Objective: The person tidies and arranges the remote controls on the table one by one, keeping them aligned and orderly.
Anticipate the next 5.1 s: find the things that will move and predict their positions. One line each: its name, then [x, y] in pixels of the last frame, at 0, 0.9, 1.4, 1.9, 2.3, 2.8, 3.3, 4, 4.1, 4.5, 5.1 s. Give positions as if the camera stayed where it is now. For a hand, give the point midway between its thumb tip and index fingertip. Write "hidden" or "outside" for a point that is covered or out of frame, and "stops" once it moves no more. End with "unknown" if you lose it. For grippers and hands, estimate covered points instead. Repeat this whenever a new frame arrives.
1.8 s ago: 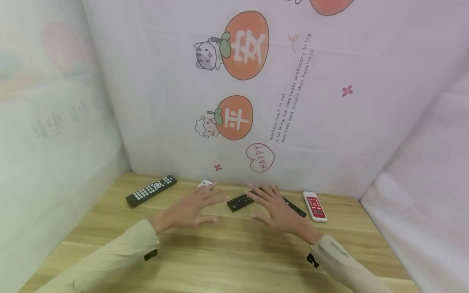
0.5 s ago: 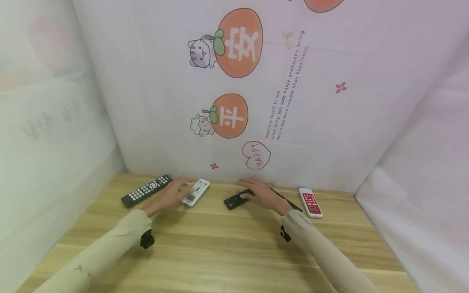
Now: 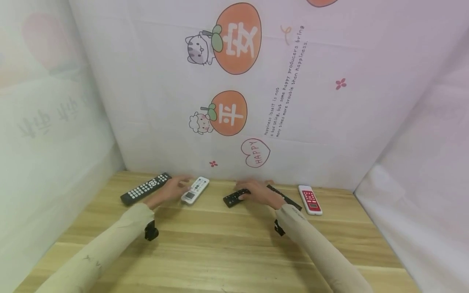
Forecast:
long black remote: [241, 195] [247, 202] [246, 210] [243, 213] [241, 212] [239, 211] [238, 217] [241, 233] [241, 235] [240, 246] [240, 258]
right hand: [242, 194] [240, 196] [244, 196] [243, 198] [244, 196] [246, 192] [246, 197] [249, 212] [249, 214] [248, 223] [249, 236]

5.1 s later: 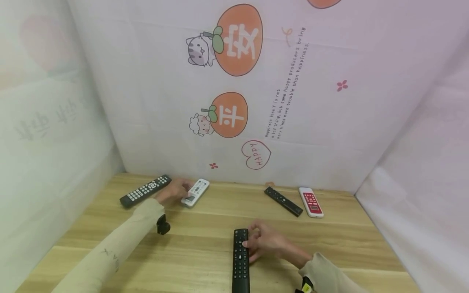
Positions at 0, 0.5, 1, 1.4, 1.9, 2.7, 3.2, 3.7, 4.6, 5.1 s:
right hand: [250, 239] [250, 244] [251, 245] [253, 245] [259, 233] [268, 213] [278, 200] [283, 193] [284, 195] [281, 197]

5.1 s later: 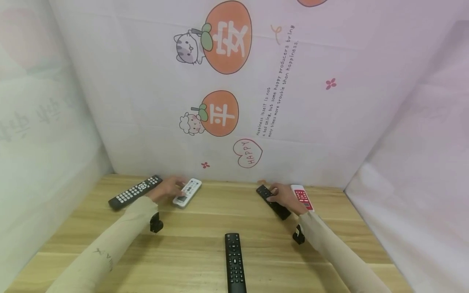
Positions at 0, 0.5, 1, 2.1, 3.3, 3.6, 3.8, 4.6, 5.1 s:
slim black remote with logo: [273, 202] [273, 205] [270, 207] [267, 211] [265, 220] [263, 229] [261, 234] [257, 255] [257, 263]
right hand: [273, 195] [274, 198] [274, 198] [272, 202] [271, 204] [269, 212] [267, 217] [261, 236] [261, 245]

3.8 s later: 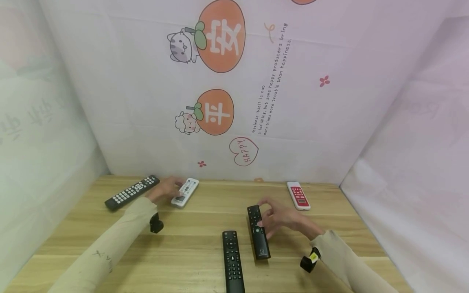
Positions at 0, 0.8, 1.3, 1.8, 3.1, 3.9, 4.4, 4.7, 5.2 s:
slim black remote with logo: [258, 231] [255, 252] [254, 260] stops
right hand: [264, 214] [258, 234] [258, 242] [260, 244] [268, 225] [278, 202] [288, 191] [296, 192] [300, 196]

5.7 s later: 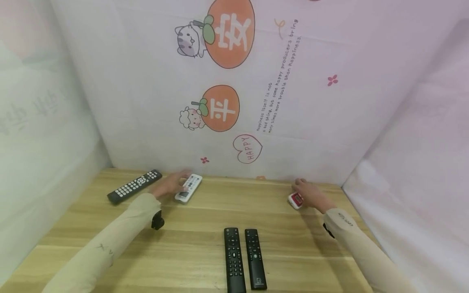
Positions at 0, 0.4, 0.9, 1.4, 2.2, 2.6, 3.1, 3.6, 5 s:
red and white remote: [299, 197] [296, 200] [292, 201] [285, 206] [275, 218] [273, 216] [272, 219] [275, 235] [276, 253]
right hand: [303, 197] [294, 201] [288, 191] [285, 194] [279, 205] [279, 205] [279, 207] [281, 220] [283, 241]

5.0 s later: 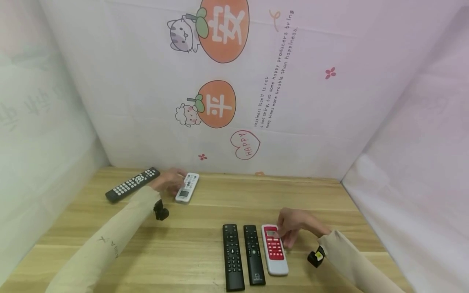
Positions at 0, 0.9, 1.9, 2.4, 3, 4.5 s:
small white remote: [187, 186] [187, 186] [187, 187] [187, 187] [187, 177] [189, 182]
left hand: [187, 183] [188, 183] [190, 188] [188, 189] [187, 169] [188, 170]
right hand: [282, 237] [281, 222] [277, 229] stops

